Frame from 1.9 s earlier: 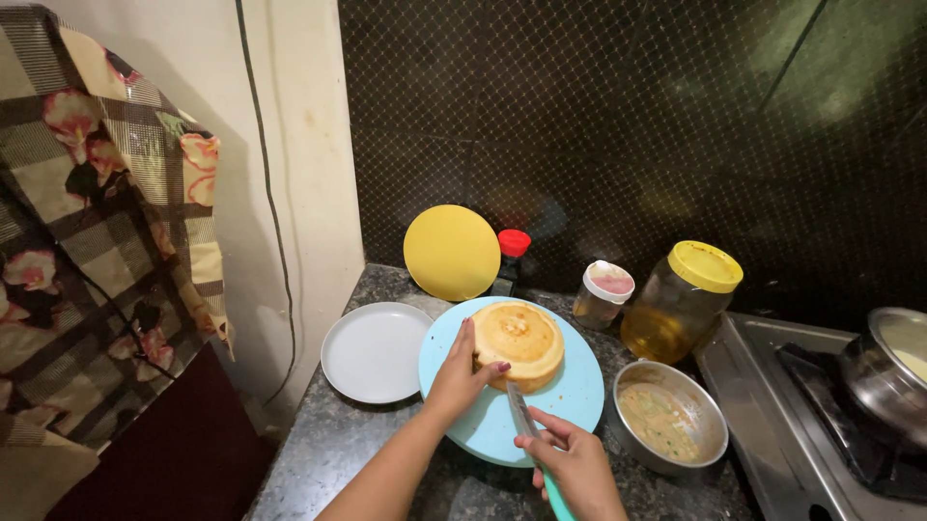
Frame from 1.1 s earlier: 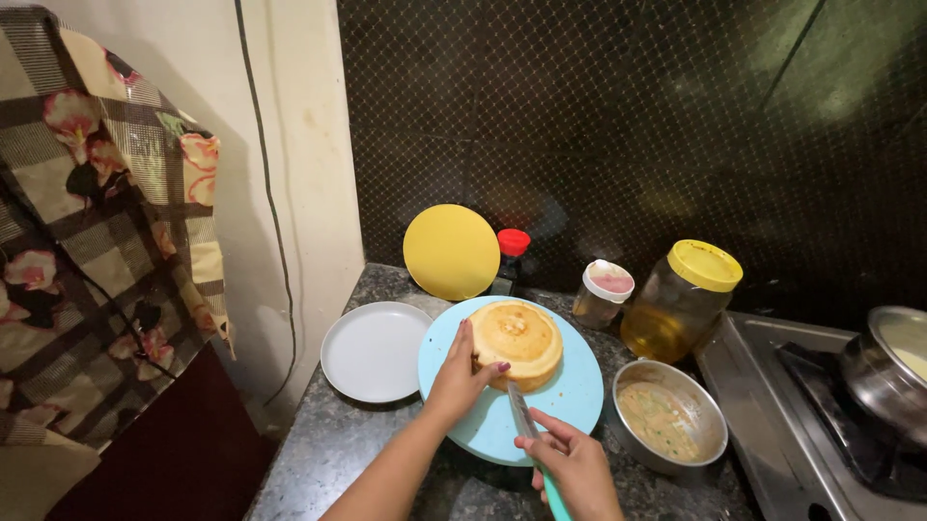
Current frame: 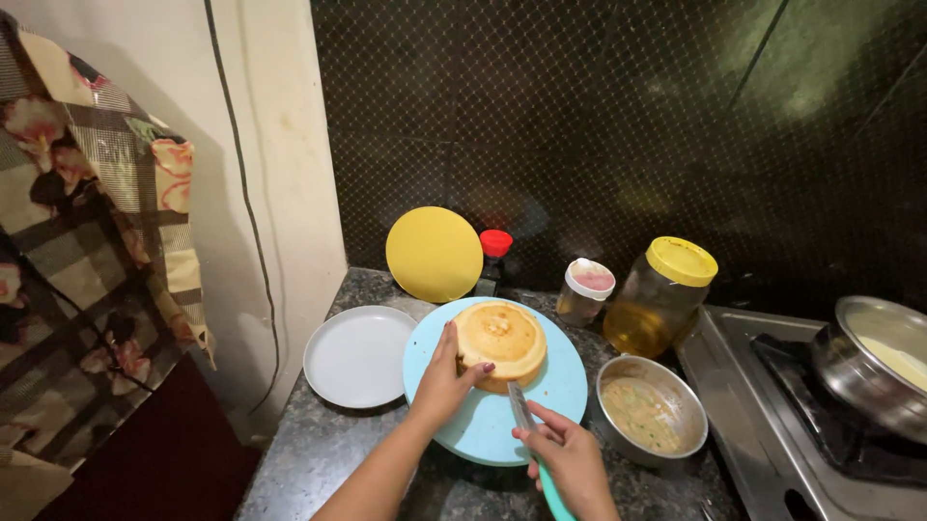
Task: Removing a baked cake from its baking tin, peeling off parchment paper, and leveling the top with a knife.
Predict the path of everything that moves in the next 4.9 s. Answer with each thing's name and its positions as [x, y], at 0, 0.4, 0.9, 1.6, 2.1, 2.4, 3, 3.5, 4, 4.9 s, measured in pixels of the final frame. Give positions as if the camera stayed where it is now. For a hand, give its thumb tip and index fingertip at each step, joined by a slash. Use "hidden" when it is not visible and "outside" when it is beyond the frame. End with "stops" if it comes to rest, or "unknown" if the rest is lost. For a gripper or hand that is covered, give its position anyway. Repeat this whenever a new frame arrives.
right hand: [520, 437]/[526, 407] [536, 470]/[549, 427] [548, 467]/[551, 436] [549, 454]/[549, 427] [543, 455]/[546, 430] [535, 448]/[541, 426] [534, 456]/[538, 429] [530, 449]/[535, 423] [524, 446]/[531, 422] [522, 450]/[528, 426]

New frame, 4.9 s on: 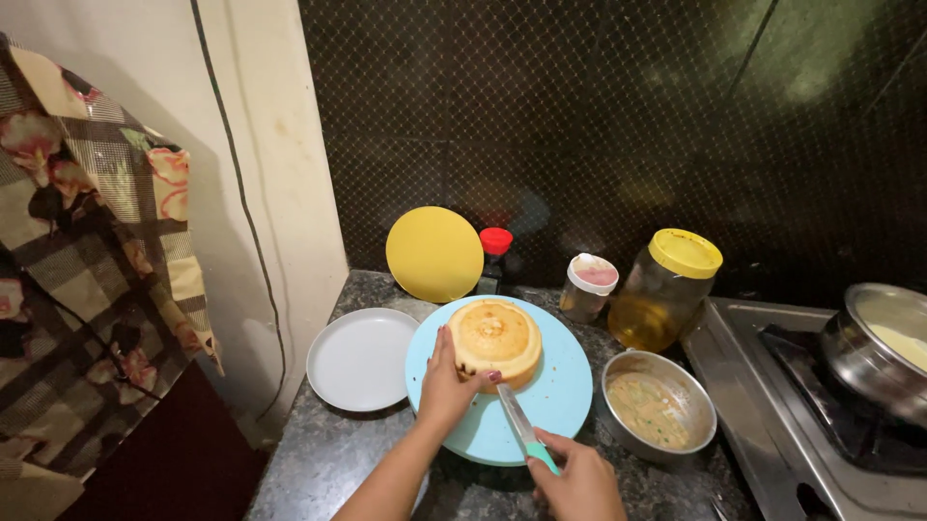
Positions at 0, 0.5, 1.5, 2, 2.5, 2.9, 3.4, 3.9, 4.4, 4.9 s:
knife with mint green handle: [532, 444] [531, 433] [543, 439] [539, 437] [532, 429] [527, 426] [525, 431] [530, 438] stops
right hand: [528, 457]/[535, 432] [530, 448]/[537, 420] [543, 458]/[544, 427] [537, 449]/[542, 421] [531, 444]/[537, 415] [524, 440]/[530, 413] [523, 446]/[530, 417] [525, 453]/[532, 422] stops

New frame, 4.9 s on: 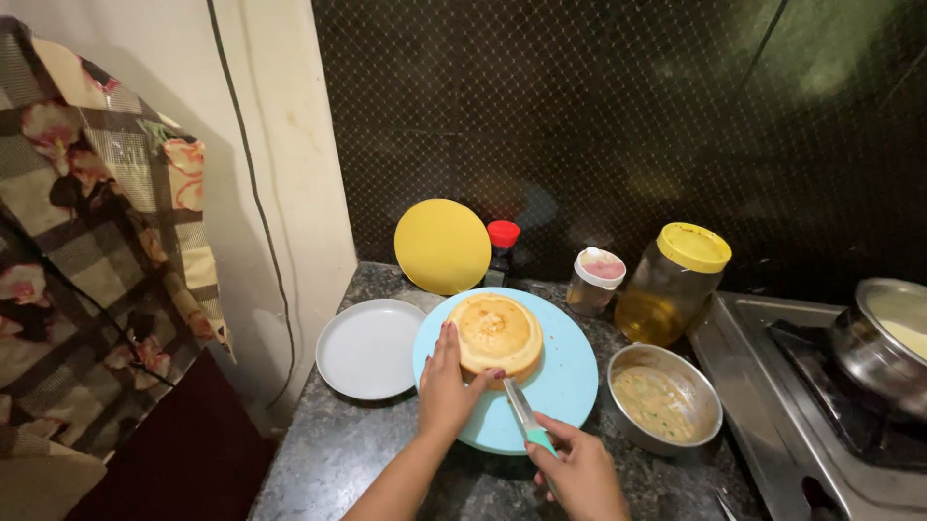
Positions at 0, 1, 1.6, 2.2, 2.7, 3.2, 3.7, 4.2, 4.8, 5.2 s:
left hand: [499, 373]/[447, 323] [500, 371]/[447, 328] [505, 377]/[452, 298] [514, 377]/[447, 312] [517, 377]/[449, 316] [518, 375]/[446, 316] [520, 372]/[445, 317] [507, 385]/[454, 304] [510, 382]/[450, 314] [511, 380]/[448, 317]

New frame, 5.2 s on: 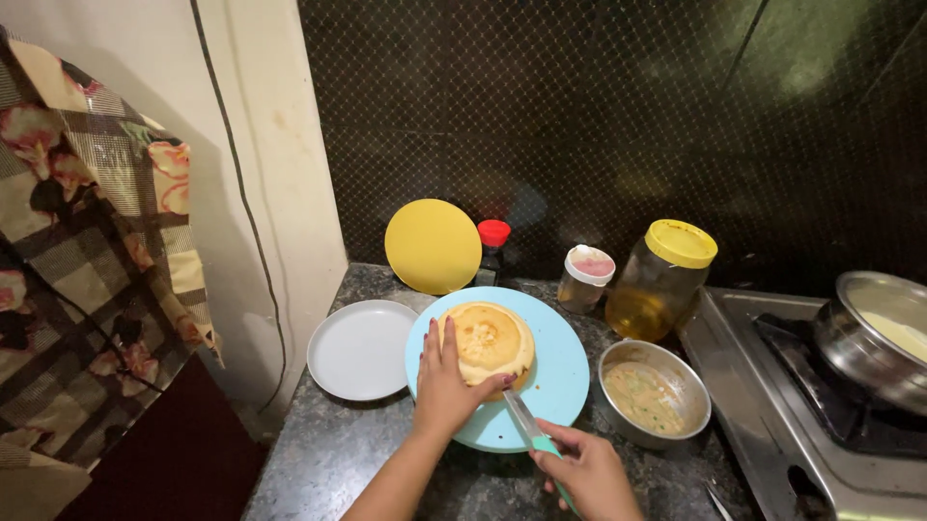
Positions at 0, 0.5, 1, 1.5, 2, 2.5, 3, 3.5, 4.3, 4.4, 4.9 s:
knife with mint green handle: [539, 440] [531, 438] [526, 443] [540, 446] [545, 448] [538, 448] [535, 451] [535, 456] [557, 450] stops
left hand: [508, 380]/[444, 317] [509, 379]/[441, 321] [509, 379]/[442, 322] [505, 386]/[439, 328] [490, 393]/[442, 320] [500, 392]/[444, 326] [507, 390]/[441, 329] [510, 391]/[442, 333] [496, 399]/[453, 321] stops
right hand: [535, 457]/[534, 424] [527, 455]/[527, 422] [516, 453]/[522, 425] [533, 459]/[537, 429] [545, 469]/[545, 436] [535, 467]/[536, 434] [532, 468]/[532, 433] [532, 474]/[532, 439] [555, 466]/[554, 432] [559, 469]/[555, 435] [559, 476]/[553, 438]

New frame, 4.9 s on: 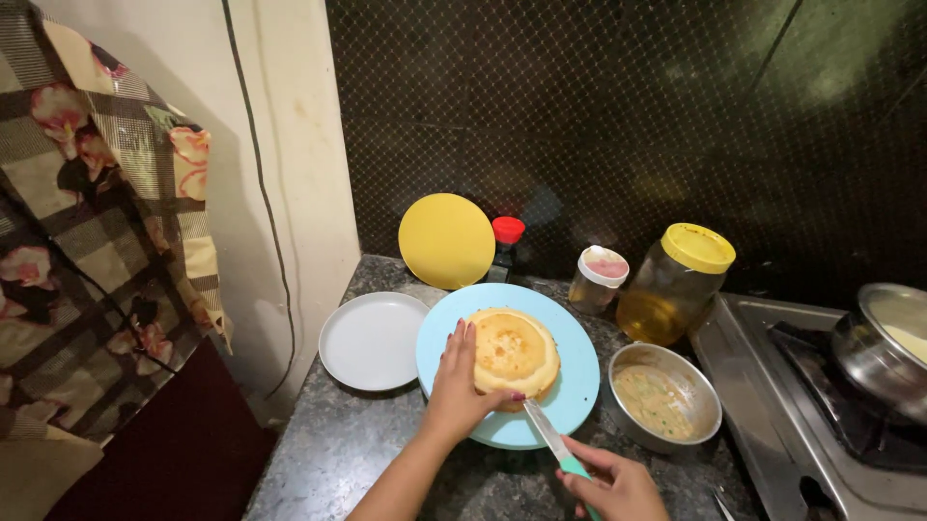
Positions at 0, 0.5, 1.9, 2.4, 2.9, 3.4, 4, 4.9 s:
knife with mint green handle: [568, 460] [562, 461] [563, 442] [562, 447] [553, 452] [546, 458] [557, 460] [549, 459]
right hand: [570, 479]/[564, 441] [563, 478]/[559, 440] [560, 457]/[558, 424] [559, 462]/[560, 430] [550, 469]/[551, 434] [542, 472]/[545, 439] [556, 473]/[557, 440] [542, 474]/[545, 438]

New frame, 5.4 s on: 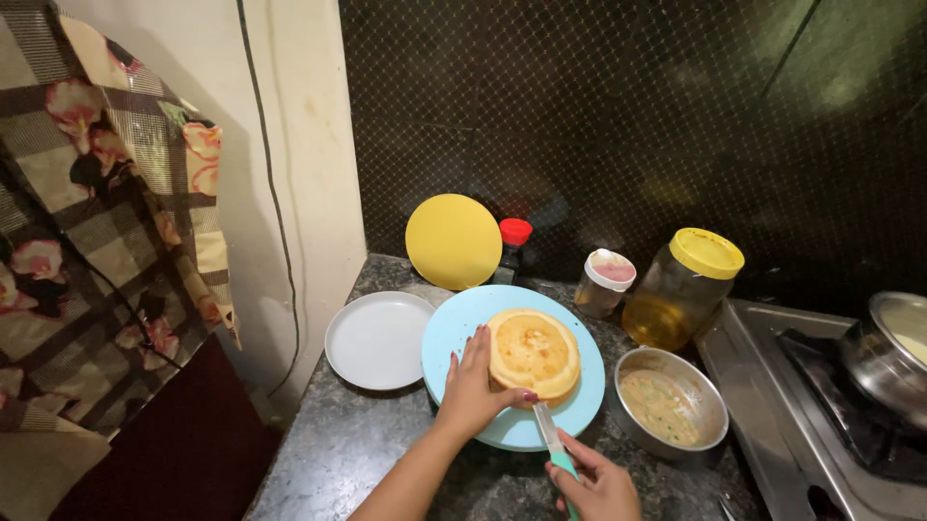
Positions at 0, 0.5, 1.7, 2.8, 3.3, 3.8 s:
knife with mint green handle: [558, 454] [566, 458] [567, 454] [557, 450] [552, 444] [545, 440]
right hand: [555, 471]/[558, 436] [562, 465]/[576, 432] [560, 463]/[570, 434] [554, 463]/[559, 433] [549, 455]/[556, 424] [539, 446]/[550, 420]

